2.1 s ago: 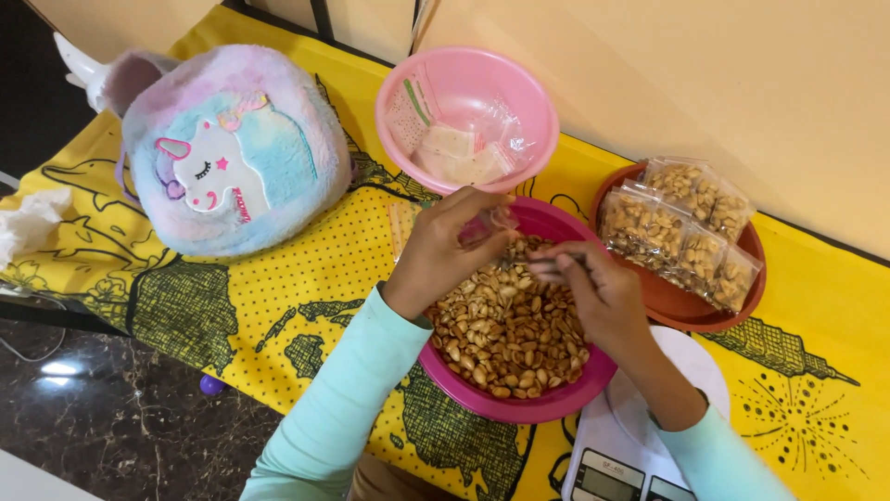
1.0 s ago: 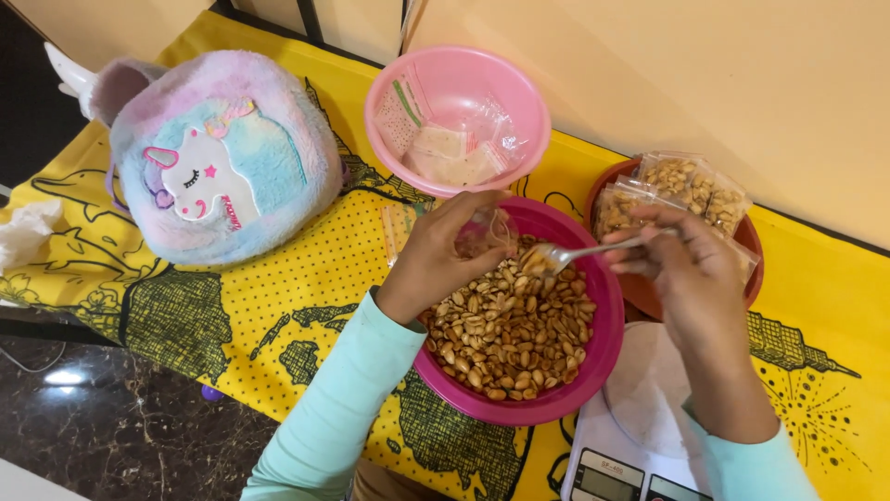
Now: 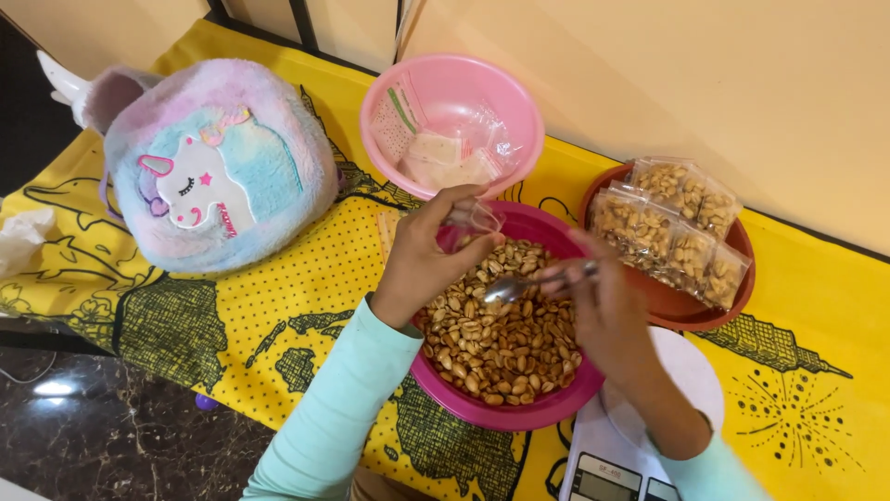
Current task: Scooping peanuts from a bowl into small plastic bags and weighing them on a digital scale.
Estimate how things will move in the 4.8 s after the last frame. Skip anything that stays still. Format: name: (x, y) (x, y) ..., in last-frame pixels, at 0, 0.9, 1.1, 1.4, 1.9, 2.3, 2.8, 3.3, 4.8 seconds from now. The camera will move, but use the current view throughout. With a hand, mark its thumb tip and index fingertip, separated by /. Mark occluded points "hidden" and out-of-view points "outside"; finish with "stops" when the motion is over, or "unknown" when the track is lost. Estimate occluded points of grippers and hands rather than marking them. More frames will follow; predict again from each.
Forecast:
metal spoon: (535, 281) (621, 252) (595, 243) (529, 255) (586, 260) (503, 288) (541, 291) (565, 239) (557, 241)
small clear plastic bag: (470, 227) (484, 250) (488, 257) (485, 251) (478, 237) (479, 238) (480, 238) (484, 252) (505, 243)
left hand: (499, 243)/(492, 189) (512, 272)/(511, 220) (516, 283)/(518, 229) (508, 272)/(511, 220) (507, 256)/(503, 203) (505, 253)/(499, 199) (506, 255)/(499, 199) (516, 280)/(510, 227) (497, 258)/(502, 209)
right hand: (575, 269)/(575, 230) (677, 233)/(693, 196) (640, 230)/(664, 189) (549, 267)/(548, 234) (631, 243)/(614, 231) (515, 283)/(493, 275) (596, 262)/(572, 245) (608, 232)/(602, 204) (619, 247)/(590, 238)

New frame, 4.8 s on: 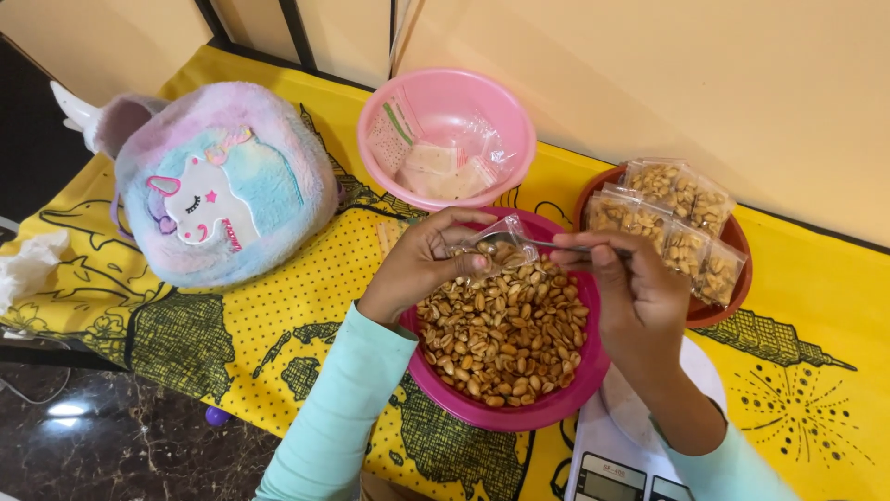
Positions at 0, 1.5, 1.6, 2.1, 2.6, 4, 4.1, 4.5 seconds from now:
metal spoon: (545, 244) (555, 237) (539, 239) (535, 243) (555, 258) (504, 315) (510, 308) (545, 297)
small clear plastic bag: (498, 248) (491, 238) (493, 239) (490, 239) (502, 272) (468, 247) stops
left hand: (491, 263)/(494, 216) (486, 257)/(486, 203) (484, 254)/(485, 202) (477, 247)/(481, 205) (484, 277)/(501, 244) (459, 240)/(473, 208) (460, 242)/(478, 210) (460, 238)/(480, 215)
right hand: (603, 247)/(576, 240) (615, 252)/(602, 241) (597, 256)/(584, 242) (599, 256)/(586, 247) (614, 251)/(604, 244) (526, 296)/(506, 288) (536, 288)/(515, 278) (596, 267)/(573, 253)

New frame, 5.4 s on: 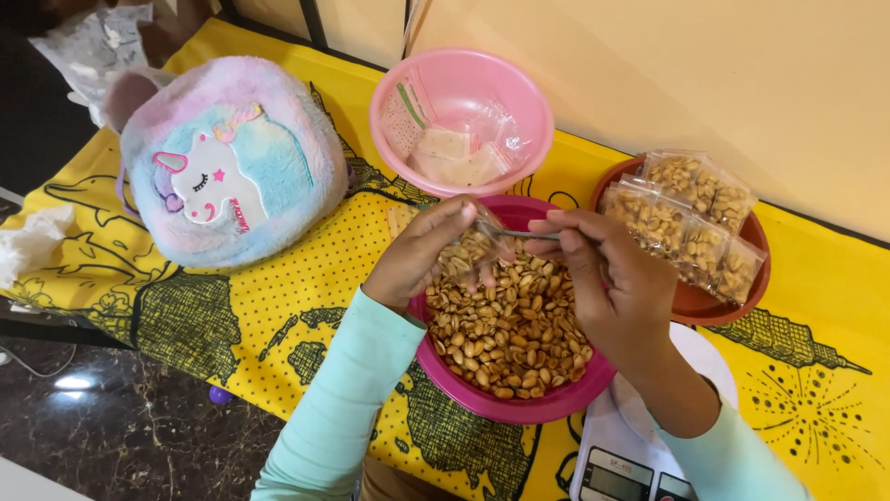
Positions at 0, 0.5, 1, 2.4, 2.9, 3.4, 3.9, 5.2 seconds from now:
metal spoon: (526, 234) (520, 239) (516, 237) (558, 277) (544, 212) (579, 220) (493, 281) (531, 210)
small clear plastic bag: (469, 248) (467, 252) (466, 248) (465, 231) (462, 237) (457, 230) (456, 224) (462, 240)
left hand: (474, 210)/(498, 235) (471, 207)/(500, 240) (469, 205)/(502, 236) (462, 201)/(490, 207) (465, 201)/(483, 214) (447, 191)/(481, 202) (442, 185)/(478, 194) (464, 200)/(496, 208)
right hand: (567, 239)/(555, 219) (569, 249)/(559, 231) (563, 256)/(557, 242) (608, 246)/(587, 232) (598, 215)/(588, 192) (644, 228)/(627, 216) (532, 265)/(511, 263) (586, 194)/(570, 179)

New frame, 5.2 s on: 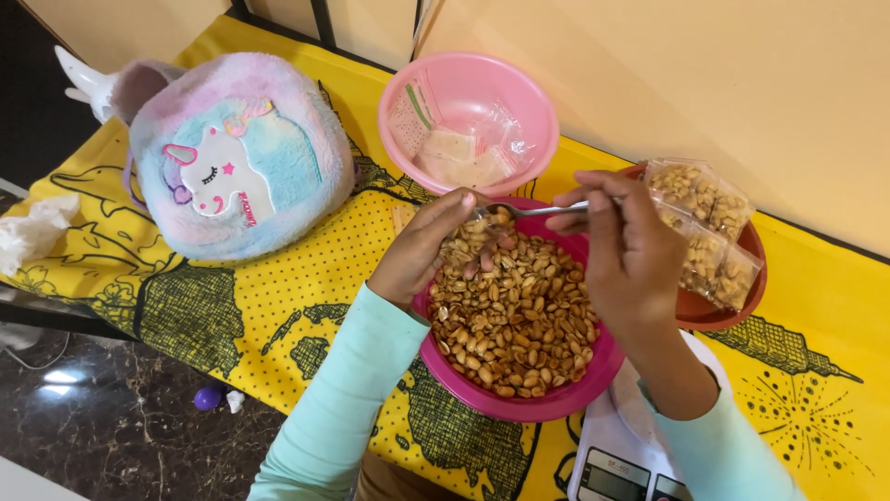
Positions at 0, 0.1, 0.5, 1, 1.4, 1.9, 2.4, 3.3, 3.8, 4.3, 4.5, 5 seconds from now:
metal spoon: (542, 210) (536, 208) (547, 208) (558, 216) (580, 215) (567, 227) (561, 231) (592, 290) (769, 370) (817, 452) (818, 449) (806, 467)
small clear plastic bag: (473, 238) (470, 236) (470, 236) (472, 245) (474, 247) (476, 254) (474, 256) (481, 253) (646, 377) (708, 392) (714, 396) (704, 396)
left hand: (477, 199)/(506, 208) (472, 196)/(506, 193) (468, 195)/(501, 203) (497, 242)/(505, 225) (498, 244)/(504, 229) (498, 252)/(507, 230) (497, 251)/(510, 228) (502, 238)/(505, 239) (677, 388)/(685, 380) (709, 392)/(713, 399) (707, 391)/(714, 399) (713, 409)/(723, 384)
right hand: (598, 195)/(581, 181) (590, 199)/(576, 182) (608, 210)/(593, 188) (622, 196)/(602, 183) (643, 193)/(623, 180) (627, 205)/(609, 189) (632, 217)/(611, 197) (653, 304)/(633, 287) (855, 407)/(841, 388) outside outside outside/(888, 493)

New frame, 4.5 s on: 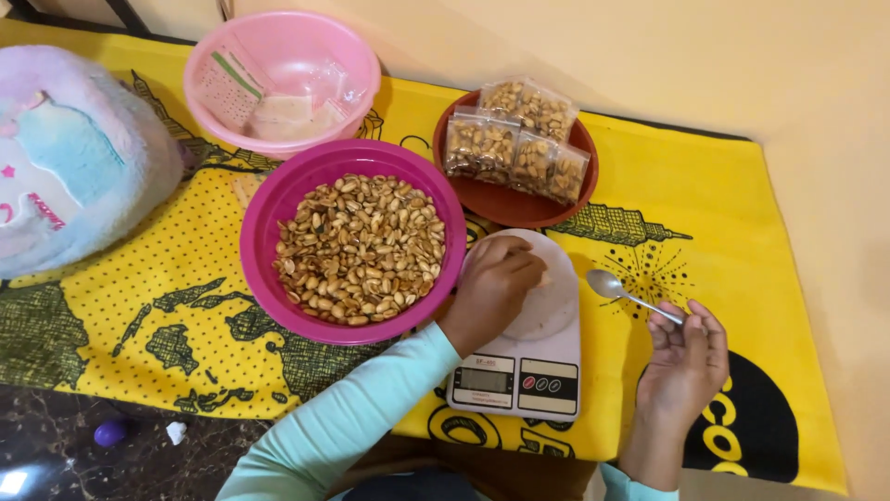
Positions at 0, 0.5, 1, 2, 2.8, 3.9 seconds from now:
metal spoon: (637, 299) (639, 319) (638, 328) (595, 313) (599, 312) (594, 302)
left hand: (532, 273)/(536, 277) (542, 288)/(543, 263) (508, 279)/(540, 251) (517, 284)/(538, 247) (519, 282)/(534, 258) (522, 282)/(534, 257)
right hand: (696, 317)/(693, 306) (707, 335)/(697, 320) (707, 333)/(691, 322) (655, 325)/(640, 314) (656, 328)/(641, 318) (638, 326)/(632, 321)

